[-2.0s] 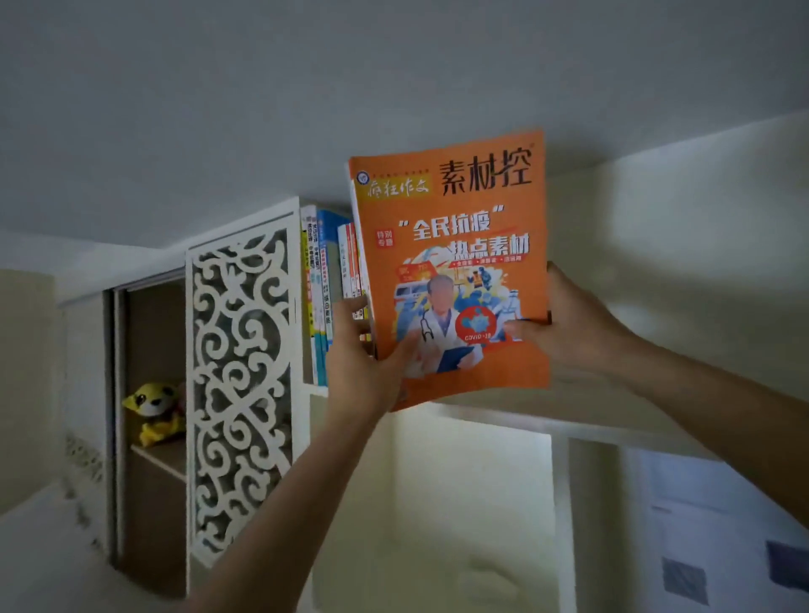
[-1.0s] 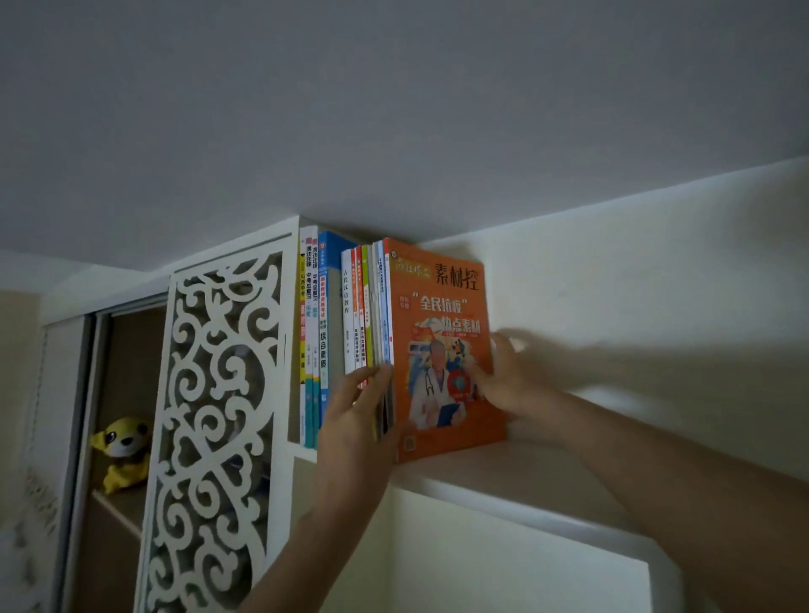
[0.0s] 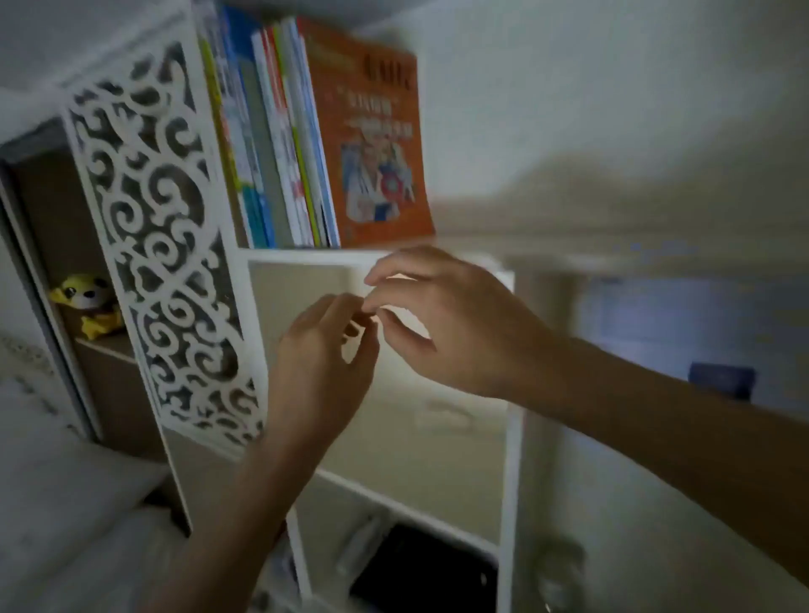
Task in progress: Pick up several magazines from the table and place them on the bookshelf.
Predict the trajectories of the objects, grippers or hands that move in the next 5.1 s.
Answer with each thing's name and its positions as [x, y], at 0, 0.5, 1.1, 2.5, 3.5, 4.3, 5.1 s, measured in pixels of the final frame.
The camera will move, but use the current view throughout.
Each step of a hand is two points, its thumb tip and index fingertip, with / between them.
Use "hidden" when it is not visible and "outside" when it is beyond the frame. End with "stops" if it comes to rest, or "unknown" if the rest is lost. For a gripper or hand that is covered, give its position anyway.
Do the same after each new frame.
left hand: [368, 329]/[369, 314] outside outside outside outside outside unknown
right hand: [384, 301]/[368, 297] outside outside unknown

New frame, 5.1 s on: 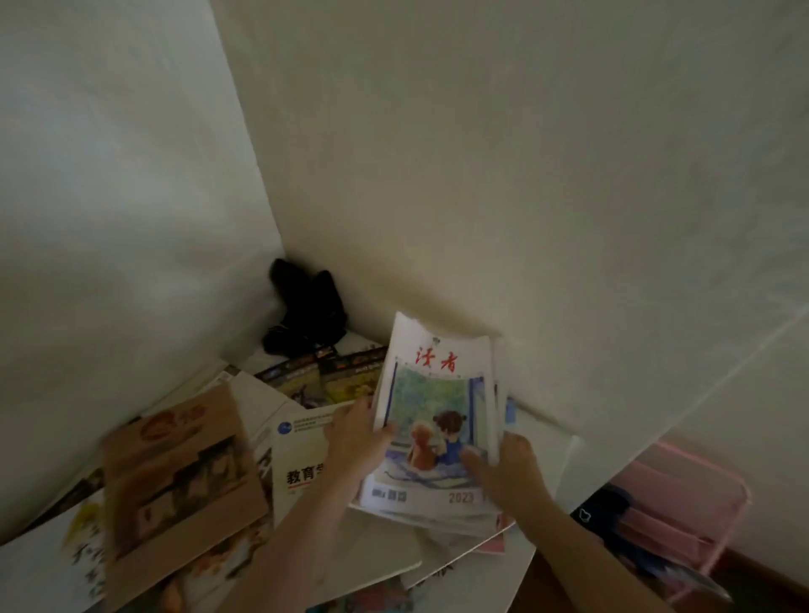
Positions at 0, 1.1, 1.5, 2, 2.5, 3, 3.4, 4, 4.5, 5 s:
stack of magazines with white Duzhe (读者) cover: [434, 423] [52, 466] [1, 557] [24, 549] hidden hidden hidden hidden hidden hidden
left hand: [396, 422]/[386, 406] [28, 556]/outside outside outside unknown
right hand: [460, 456]/[472, 452] [172, 487]/[201, 409] [112, 545]/[148, 452] [143, 546]/[165, 473] outside unknown

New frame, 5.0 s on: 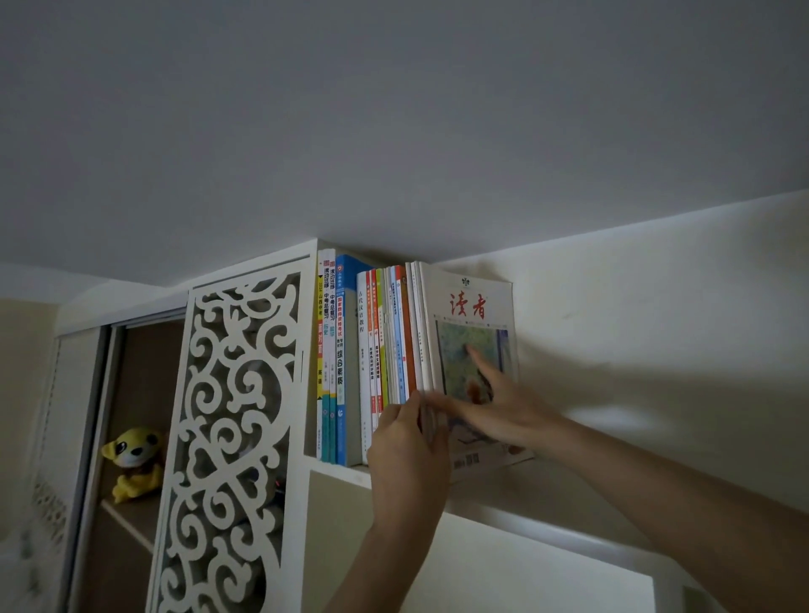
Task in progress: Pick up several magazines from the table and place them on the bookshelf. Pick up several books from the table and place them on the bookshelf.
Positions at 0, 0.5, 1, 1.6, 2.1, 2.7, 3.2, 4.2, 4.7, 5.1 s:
stack of magazines with white Duzhe (读者) cover: [470, 367] [469, 370] [475, 368] [475, 366] [542, 432] hidden hidden hidden hidden hidden
left hand: [445, 411]/[437, 394] [456, 438]/[437, 396] [457, 448]/[439, 379] [447, 469]/[430, 396] outside unknown
right hand: [427, 391]/[467, 339] [416, 437]/[456, 342] [420, 427]/[465, 345] [420, 451]/[452, 359] outside unknown

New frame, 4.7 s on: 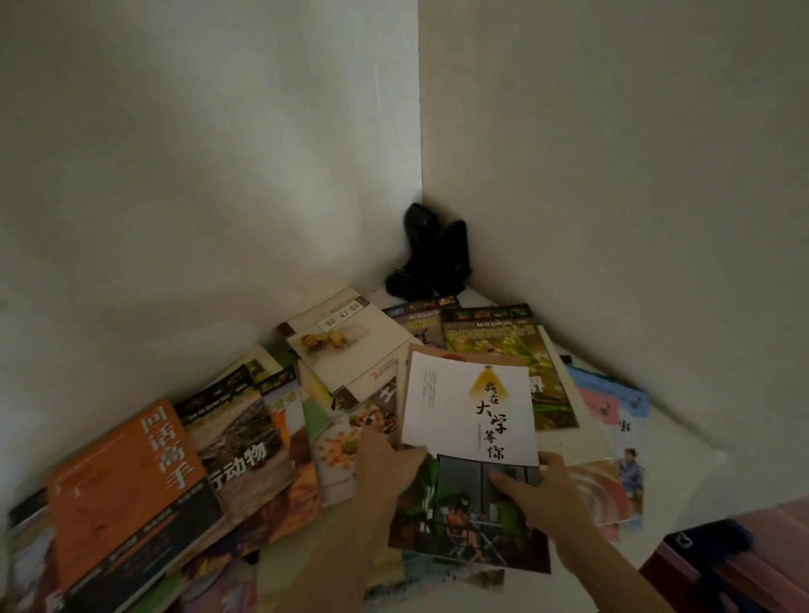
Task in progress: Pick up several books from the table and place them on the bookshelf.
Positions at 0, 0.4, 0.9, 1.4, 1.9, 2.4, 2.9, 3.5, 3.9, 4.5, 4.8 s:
white and dark green book (我在大学等你): [470, 458] [448, 469] [208, 500] [316, 452] [308, 549] [304, 554] [326, 534] [215, 573] [110, 312] [176, 354] [192, 351]
brown book (感悟): [442, 353] [369, 353] [156, 392] [196, 382] [233, 373] [265, 365] [216, 347] [143, 320] [81, 298] [152, 349] [169, 345]
cream education textbook (教育学基础): [331, 443] [235, 460] [102, 483] [93, 455] [295, 453] [295, 458] [306, 438] [193, 483] [153, 429] [199, 428] [211, 425]
orange and black book (回话高手): [133, 506] [133, 506] [133, 506] [133, 506] [133, 506] [149, 499] [127, 482] [100, 491] [38, 426] outside outside
left hand: [422, 449]/[412, 435] [384, 457]/[373, 436] [97, 525]/[123, 511] [4, 487]/[7, 452] [237, 475]/[239, 459] [140, 524]/[80, 528] [77, 506]/[60, 493] [160, 525]/[146, 511] [115, 500]/[69, 451] [173, 476]/[132, 437] [173, 471]/[138, 436]
right hand: [488, 488]/[527, 465] [463, 466]/[469, 465] [239, 461]/[243, 423] [313, 415]/[322, 405] [317, 440]/[328, 413] [316, 441]/[319, 416] [335, 417]/[333, 391] [210, 457]/[225, 444] [190, 424]/[196, 382] [212, 448]/[236, 368] [228, 441]/[250, 372]

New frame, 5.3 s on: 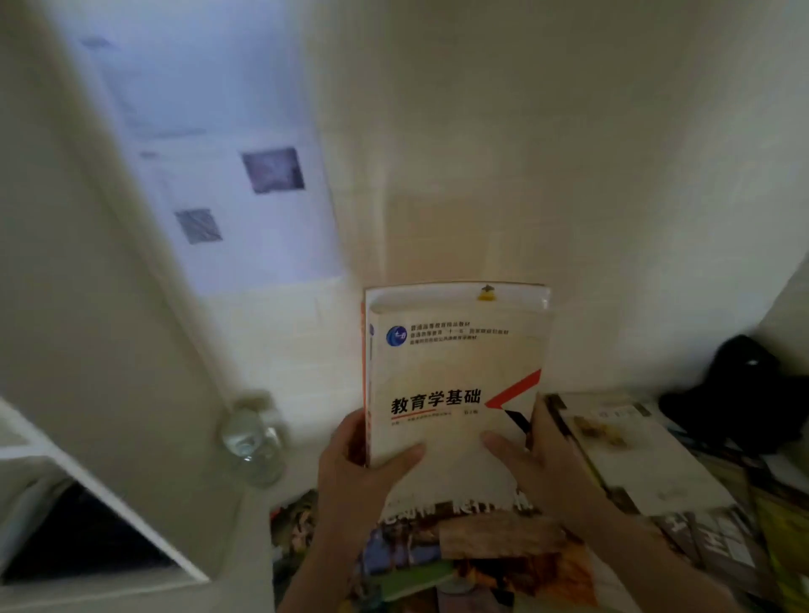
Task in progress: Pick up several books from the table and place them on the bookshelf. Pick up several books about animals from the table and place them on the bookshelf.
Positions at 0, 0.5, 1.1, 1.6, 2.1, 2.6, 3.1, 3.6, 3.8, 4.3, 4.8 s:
cream education textbook (教育学基础): [453, 404] hidden hidden outside hidden outside outside hidden hidden hidden hidden
orange and black book (回话高手): [365, 373] outside hidden hidden hidden hidden hidden hidden hidden hidden hidden
reptile book (爬行动物): [493, 525] [493, 525] [493, 525] [493, 525] [493, 525] [493, 525] [493, 525] [493, 525] [493, 525] [480, 482] [449, 491]
land animals book with camel cover: [404, 537] [404, 537] [404, 537] [404, 537] [404, 537] [404, 537] [404, 537] [404, 537] [404, 537] [388, 492] [368, 502]

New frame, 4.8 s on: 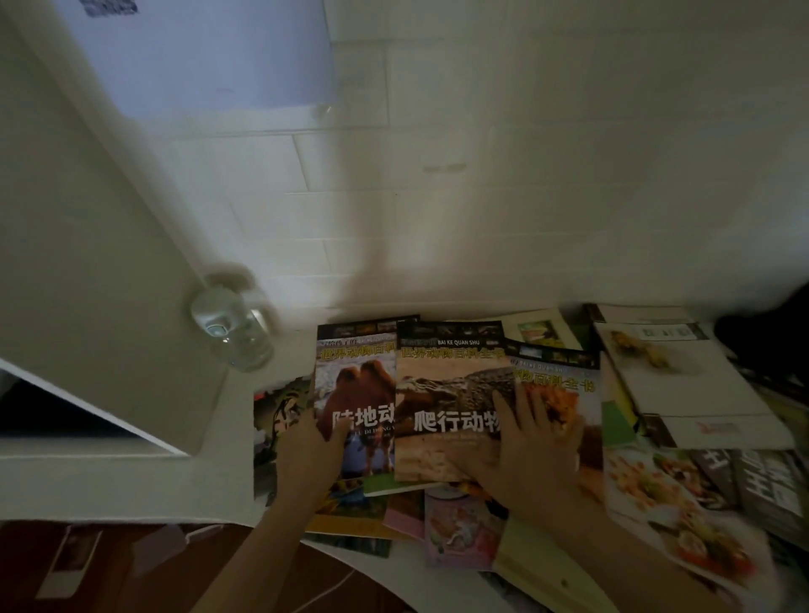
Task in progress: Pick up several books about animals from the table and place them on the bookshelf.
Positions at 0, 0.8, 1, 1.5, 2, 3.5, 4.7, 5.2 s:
reptile book (爬行动物): [451, 402] [442, 350] [525, 432] [551, 436] [706, 401] outside [742, 427] outside
land animals book with camel cover: [356, 402] [371, 313] [462, 349] [476, 371] [587, 329] outside [622, 367] [670, 321]
carnivore book with fiery orange cover: [559, 404] [547, 433] [609, 464] hidden hidden hidden hidden hidden
gray bird kingdom book: [765, 480] [765, 480] [765, 480] [765, 480] hidden [752, 428] hidden hidden
left hand: [345, 416]/[325, 418] [390, 379]/[387, 365] [453, 433]/[452, 421] [487, 446]/[481, 439] [653, 402]/[635, 383] outside unknown
right hand: [452, 445]/[492, 383] [554, 457]/[603, 413] [631, 442]/[631, 447] [583, 458]/[587, 451] [744, 418]/[770, 393] outside [756, 427]/[779, 413] [791, 457]/outside

